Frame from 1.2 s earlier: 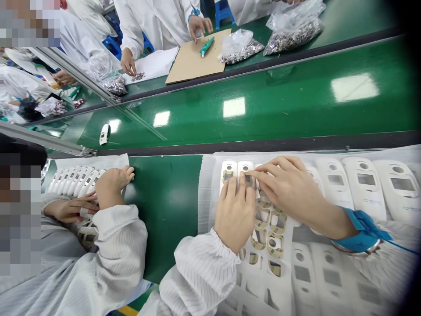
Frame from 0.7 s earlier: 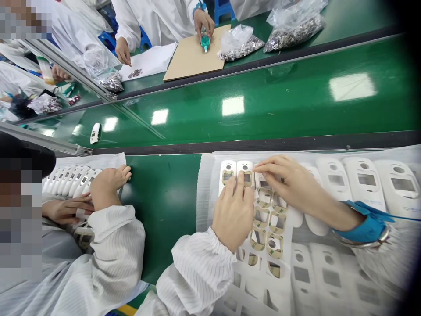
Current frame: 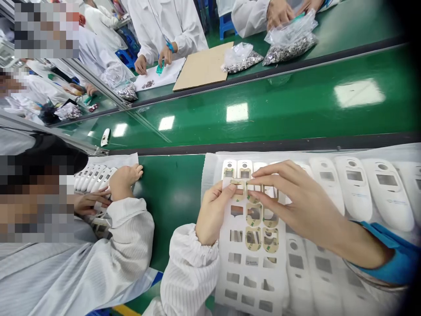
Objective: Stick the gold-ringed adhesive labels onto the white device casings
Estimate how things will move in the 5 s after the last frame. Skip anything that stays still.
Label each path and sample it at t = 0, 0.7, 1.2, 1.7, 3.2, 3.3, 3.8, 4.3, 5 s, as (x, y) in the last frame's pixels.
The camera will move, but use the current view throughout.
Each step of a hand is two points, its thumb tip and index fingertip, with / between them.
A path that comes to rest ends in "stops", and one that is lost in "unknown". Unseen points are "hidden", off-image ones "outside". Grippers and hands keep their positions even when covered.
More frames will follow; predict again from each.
white label backing sheet: (253, 250) (260, 281) (259, 277) (273, 262) (273, 254) (273, 254) (274, 254) (278, 258) (268, 261)
gold-ringed adhesive label: (239, 187) (248, 196) (250, 211) (265, 177) stops
left hand: (239, 184)/(246, 183) (240, 191)/(248, 211) (251, 199)/(253, 210) (263, 209)/(269, 215) (267, 208)/(269, 216) (267, 208)/(269, 216) (267, 208)/(270, 214) (264, 202)/(265, 206) (252, 190)/(254, 187)
right hand: (257, 191)/(253, 185) (257, 195)/(255, 201) (258, 223)/(250, 228) (270, 168)/(276, 175) (266, 173)/(270, 178) (266, 173)/(270, 178) (268, 172)/(271, 178) (274, 179)/(267, 181) (274, 179)/(270, 181)

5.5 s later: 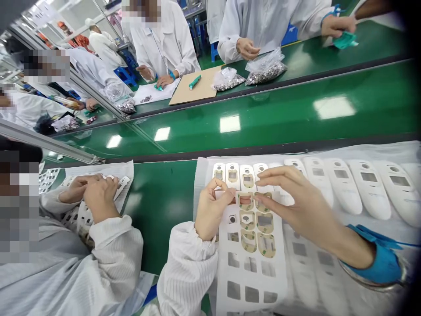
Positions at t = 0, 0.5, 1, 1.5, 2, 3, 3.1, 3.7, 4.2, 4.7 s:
white label backing sheet: (251, 250) (248, 249) (249, 246) (249, 244) (250, 249) (265, 248) (266, 246) (269, 244) stops
gold-ringed adhesive label: (246, 201) (248, 196) (248, 195) (246, 195) (246, 198) (264, 175) stops
left hand: (237, 187)/(224, 195) (254, 189)/(244, 179) (251, 188)/(235, 186) (246, 187)/(230, 185) (249, 188)/(239, 182) (264, 203)/(265, 209) (265, 202)/(266, 207) (267, 203)/(268, 208) (269, 198)/(268, 204) (270, 199)/(269, 204)
right hand: (258, 194)/(256, 185) (259, 191)/(259, 190) (255, 191)/(251, 192) (254, 189)/(253, 191) (253, 193)/(251, 197) (264, 168)/(270, 174) (264, 167)/(269, 174) (269, 167)/(271, 173) stops

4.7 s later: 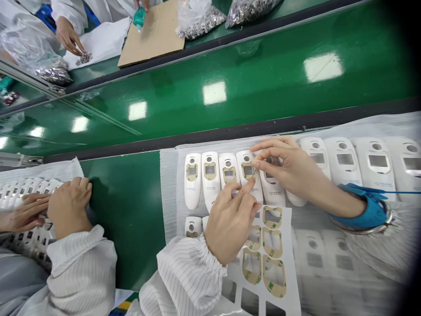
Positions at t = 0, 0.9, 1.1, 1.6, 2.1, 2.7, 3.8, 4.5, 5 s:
white label backing sheet: (255, 269) (251, 261) (252, 262) (246, 273) (250, 296) (254, 297) (269, 290) (273, 288) (274, 286)
gold-ringed adhesive label: (272, 216) (272, 216) (272, 216) (272, 216) (252, 210) (253, 210) (272, 174) stops
left hand: (256, 203)/(255, 209) (246, 190)/(245, 195) (246, 189)/(246, 194) (235, 192)/(236, 203) (255, 212)/(261, 217) (254, 210)/(260, 220) (278, 223)/(275, 228) (278, 220)/(275, 225) (280, 214)/(276, 221)
right hand: (255, 160)/(257, 166) (257, 169)/(249, 169) (260, 171)/(250, 166) (264, 199)/(259, 185) (268, 215)/(262, 213) (268, 216)/(261, 222) (280, 168)/(284, 172) (279, 166)/(283, 171) (277, 165)/(280, 169)

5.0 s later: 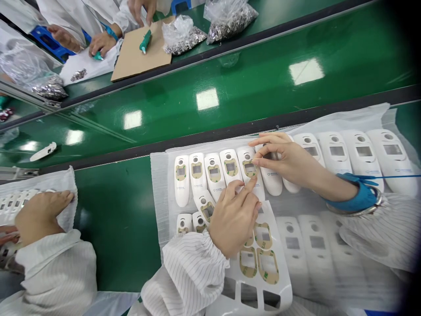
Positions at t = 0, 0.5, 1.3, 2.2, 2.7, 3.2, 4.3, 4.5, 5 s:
white label backing sheet: (252, 265) (252, 265) (248, 254) (235, 261) (236, 259) (237, 256) (272, 246) (274, 243) (273, 241)
gold-ringed adhesive label: (263, 234) (263, 234) (263, 234) (263, 234) (251, 220) (239, 206) (270, 157) stops
left hand: (257, 202)/(255, 209) (258, 202)/(255, 208) (252, 191)/(250, 195) (244, 180)/(235, 190) unknown
right hand: (252, 160)/(257, 164) (253, 159)/(257, 163) (254, 158)/(256, 164) (247, 216)/(244, 195) unknown

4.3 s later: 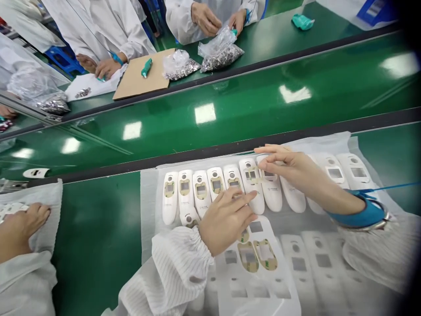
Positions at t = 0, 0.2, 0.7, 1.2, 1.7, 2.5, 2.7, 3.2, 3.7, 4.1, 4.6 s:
white label backing sheet: (251, 268) (253, 264) (253, 262) (255, 261) (251, 253) (252, 264) (250, 281) (258, 295) (274, 307) (273, 290) (270, 276)
gold-ringed adhesive label: (266, 255) (266, 255) (266, 255) (266, 255) (266, 255) (266, 255) (266, 255) (256, 215) (256, 218) (258, 215) (290, 192)
left hand: (256, 215)/(249, 218) (255, 215)/(248, 217) (255, 215)/(250, 216) (257, 211)/(247, 214) (254, 200)/(244, 202) (250, 194)/(245, 207) (238, 192)/(219, 214) (256, 230)/(241, 238) (263, 229)/(240, 251) (258, 219)/(243, 239) (263, 219)/(256, 224)
right hand: (260, 162)/(262, 170) (257, 165)/(258, 172) (255, 166)/(258, 173) (256, 166)/(257, 174) (258, 168)/(255, 173) (264, 177)/(256, 171) (250, 235)/(243, 191) (252, 238)/(258, 228) (269, 232)/(265, 232) (269, 226)/(270, 230) (304, 188)/(304, 200)

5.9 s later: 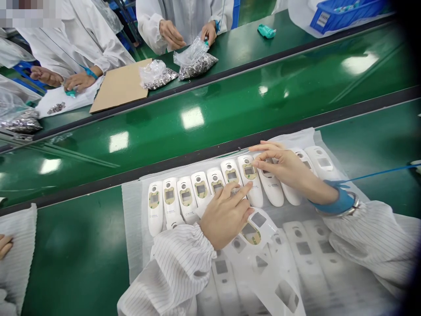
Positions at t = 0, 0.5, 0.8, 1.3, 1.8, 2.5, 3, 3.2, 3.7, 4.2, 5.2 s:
white label backing sheet: (262, 256) (263, 255) (263, 255) (264, 257) (264, 257) (264, 248) (266, 245) (265, 245) (266, 244) (271, 244) (273, 248)
left hand: (252, 209)/(243, 213) (255, 204)/(246, 208) (255, 204)/(246, 209) (253, 210)/(249, 209) (256, 210)/(250, 208) (254, 200)/(246, 201) (255, 198)/(248, 198) (254, 195)/(247, 196) (253, 196)/(249, 197) (258, 210)/(256, 207) (259, 209)/(256, 206)
right hand: (254, 162)/(256, 169) (253, 162)/(255, 169) (253, 161)/(255, 169) (255, 166)/(257, 172) (252, 169)/(256, 173) (251, 162)/(254, 169) (249, 163)/(253, 170) (250, 163)/(253, 169) (250, 163)/(255, 169) (250, 170)/(252, 174) (249, 174)/(257, 174)

